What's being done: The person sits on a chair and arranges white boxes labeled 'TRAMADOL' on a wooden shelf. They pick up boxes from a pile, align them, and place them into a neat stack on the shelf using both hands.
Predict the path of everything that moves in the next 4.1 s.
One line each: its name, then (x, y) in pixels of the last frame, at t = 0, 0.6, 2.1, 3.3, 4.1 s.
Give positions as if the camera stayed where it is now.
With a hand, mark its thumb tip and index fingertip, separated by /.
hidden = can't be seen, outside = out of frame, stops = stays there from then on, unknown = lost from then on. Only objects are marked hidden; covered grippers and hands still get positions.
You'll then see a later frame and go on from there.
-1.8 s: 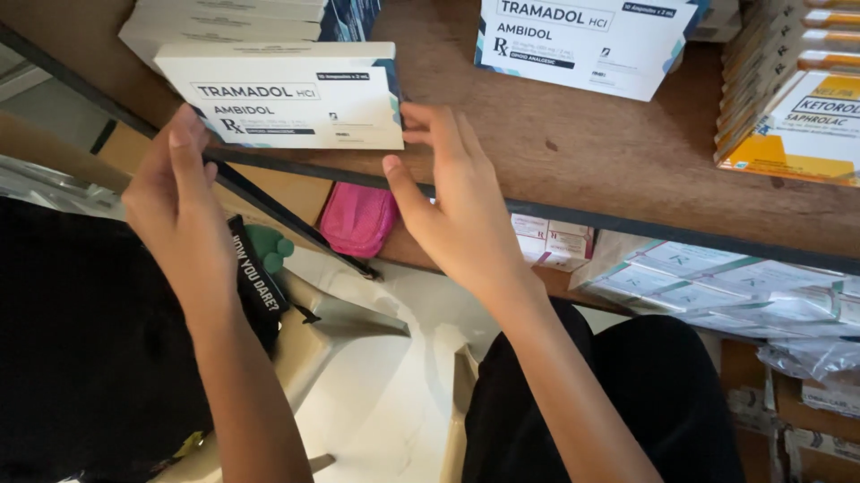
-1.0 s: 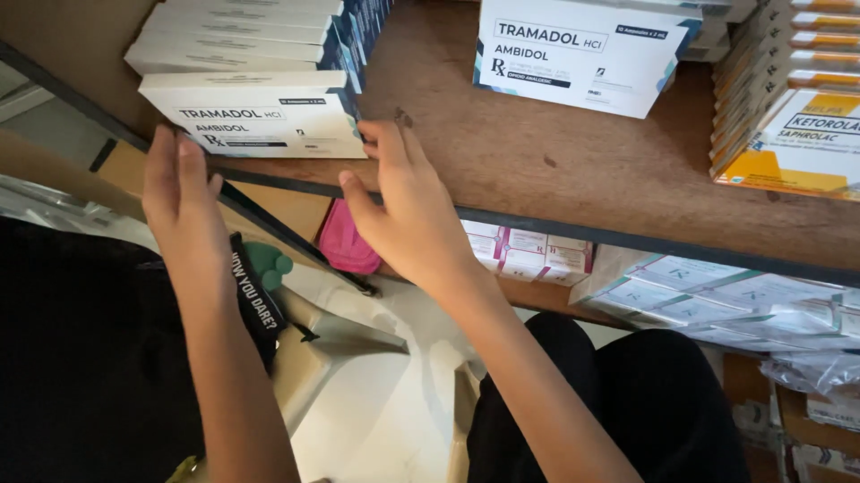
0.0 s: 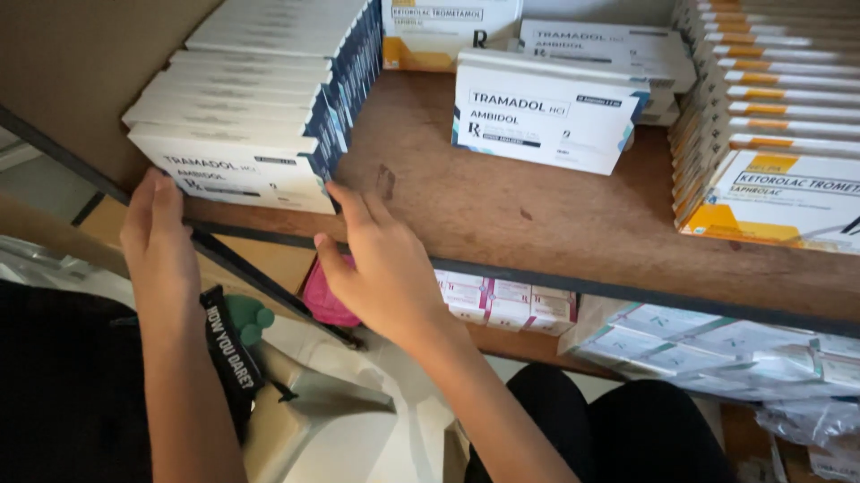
white Tramadol box: (234, 170) (217, 155) (225, 174) (234, 187) (234, 187)
left hand: (164, 185)/(162, 168) (145, 175)/(141, 157) (165, 195)/(160, 175) (180, 207)/(172, 173) (418, 147)/(404, 110)
right hand: (318, 236)/(331, 182) (310, 230)/(320, 169) (315, 251)/(321, 188) (352, 237)/(366, 162) (626, 195)/(655, 138)

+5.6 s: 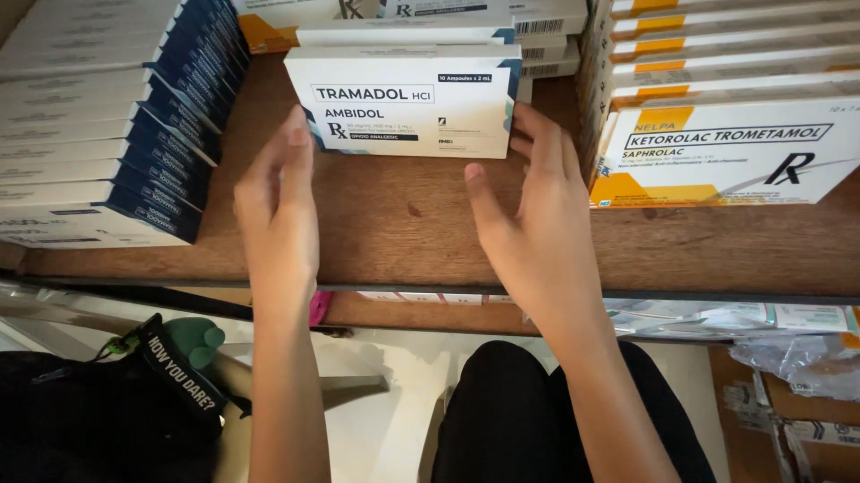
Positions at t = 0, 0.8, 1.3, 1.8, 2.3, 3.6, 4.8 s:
white Tramadol box: (406, 105) (412, 122) (410, 139) (391, 137) (364, 138) (186, 205) (84, 220)
left hand: (300, 133)/(304, 110) (285, 146)/(303, 125) (271, 150)/(296, 148) (246, 161)/(272, 153) (191, 174)/(226, 157) outside outside
right hand: (473, 170)/(515, 107) (486, 174)/(534, 135) (491, 185)/(545, 152) (482, 186)/(534, 145) (453, 192)/(503, 148) (242, 266)/(279, 208) (118, 296)/(141, 239)

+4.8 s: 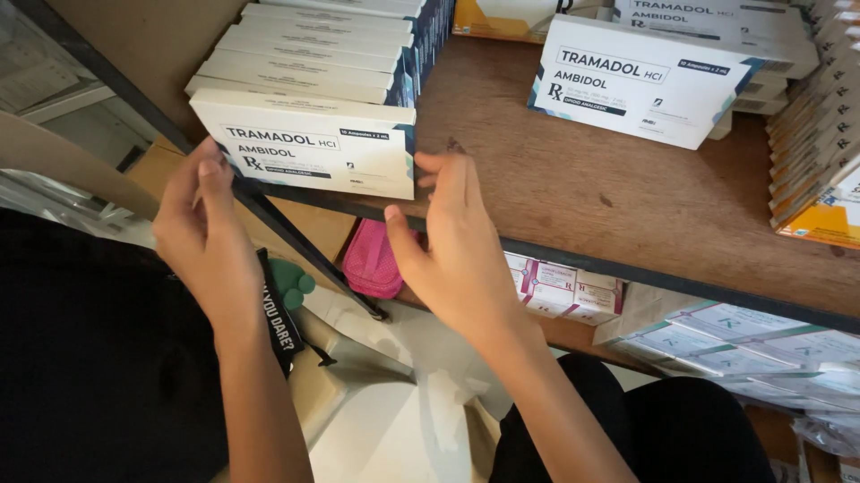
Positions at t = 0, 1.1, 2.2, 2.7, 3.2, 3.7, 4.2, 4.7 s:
white Tramadol box: (306, 145) (280, 150) stops
white Tramadol box: (638, 85) (638, 85) (638, 85) (638, 85) (638, 85) (645, 82) (647, 82) (654, 65)
left hand: (209, 164)/(210, 144) (251, 165)/(223, 145) (392, 132)/(420, 123) (573, 98)/(565, 84) (587, 98)/(548, 72) (582, 92)/(551, 73) (581, 90)/(553, 71) (591, 75)/(554, 57)
right hand: (393, 209)/(425, 164) (357, 219)/(383, 166) (716, 190)/(743, 129) (715, 178)/(788, 107) (706, 182)/(793, 113) (710, 178)/(788, 113) (724, 170)/(790, 112) (746, 161)/(811, 98)

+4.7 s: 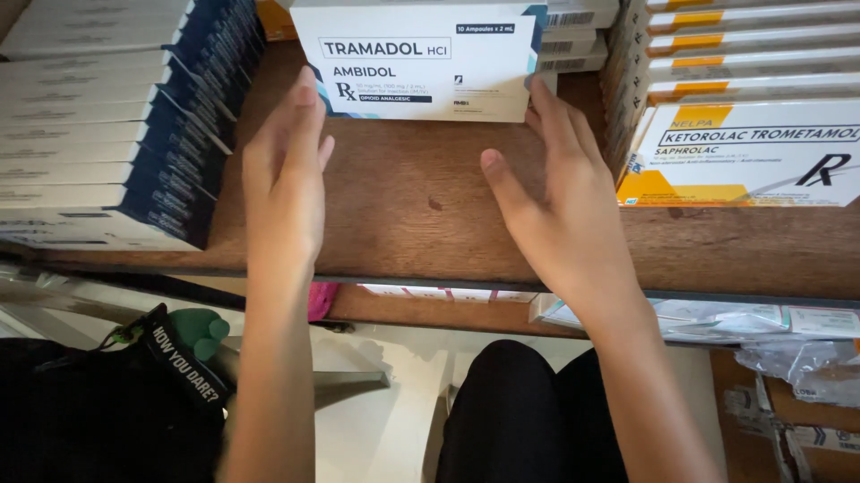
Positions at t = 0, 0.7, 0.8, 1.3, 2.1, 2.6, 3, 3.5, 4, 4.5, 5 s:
white Tramadol box: (419, 62) (339, 50) (329, 49) (251, 59) (172, 71) (105, 71) (94, 73) (83, 75) (59, 74) (7, 79) (6, 87)
left hand: (306, 97)/(307, 73) (174, 88)/(210, 74) (153, 83)/(218, 92) (15, 85)/(94, 84) outside/(7, 77) outside outside outside outside outside outside
right hand: (491, 156)/(540, 79) (423, 153)/(470, 58) (412, 154)/(456, 58) (334, 151)/(366, 57) (241, 138)/(258, 57) (188, 132)/(199, 53) (186, 132)/(188, 54) (180, 140)/(179, 65) (157, 154)/(148, 66) (130, 176)/(100, 77) (112, 181)/(91, 90)

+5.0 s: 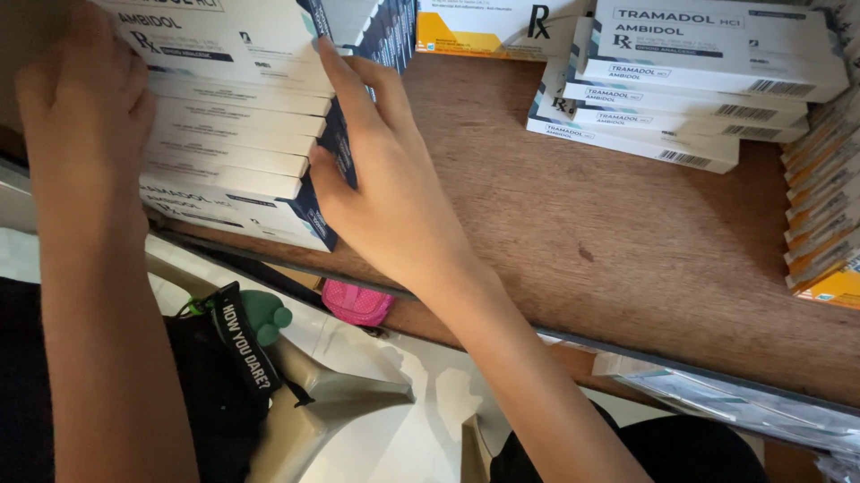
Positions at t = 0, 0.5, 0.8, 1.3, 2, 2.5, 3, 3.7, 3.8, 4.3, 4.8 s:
white Tramadol box: (212, 34) (213, 33) outside stops
white Tramadol box: (709, 43) (709, 43) (709, 43) (709, 43) (709, 43) (746, 12) (756, 7) (750, 5) (752, 4) (749, 8) outside
left hand: (90, 27)/(144, 48) (77, 13)/(81, 10) (88, 34)/(101, 9) outside outside (710, 9)/outside (706, 6)/outside (661, 5)/outside (662, 6)/outside (654, 12)/outside (634, 13)/outside
right hand: (316, 155)/(328, 51) (316, 153)/(329, 39) (356, 150)/(375, 51) (623, 100)/outside (780, 85)/outside (763, 97)/outside (771, 92)/outside (770, 91)/outside (770, 91)/outside (775, 100)/outside (785, 107)/outside

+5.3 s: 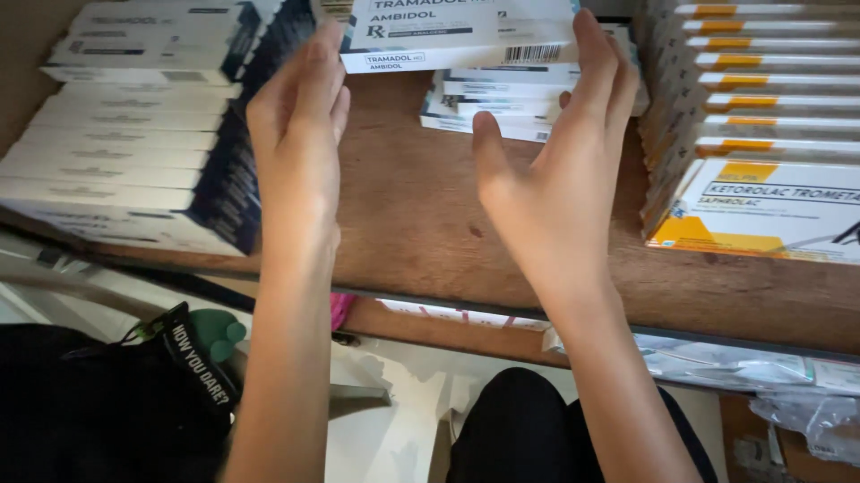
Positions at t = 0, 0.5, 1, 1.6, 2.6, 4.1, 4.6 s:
white Tramadol box: (461, 27) (313, 32) (183, 66) (99, 94) (47, 113) stops
left hand: (314, 50)/(336, 25) (121, 73)/(157, 34) outside/(13, 85) outside outside (268, 105)/(285, 62) (410, 90)/(418, 72)
right hand: (485, 128)/(581, 32) (350, 151)/(404, 52) (221, 191)/(240, 94) (128, 225)/(131, 127) (13, 286)/(13, 180) (536, 126)/(610, 64) (545, 118)/(637, 57)

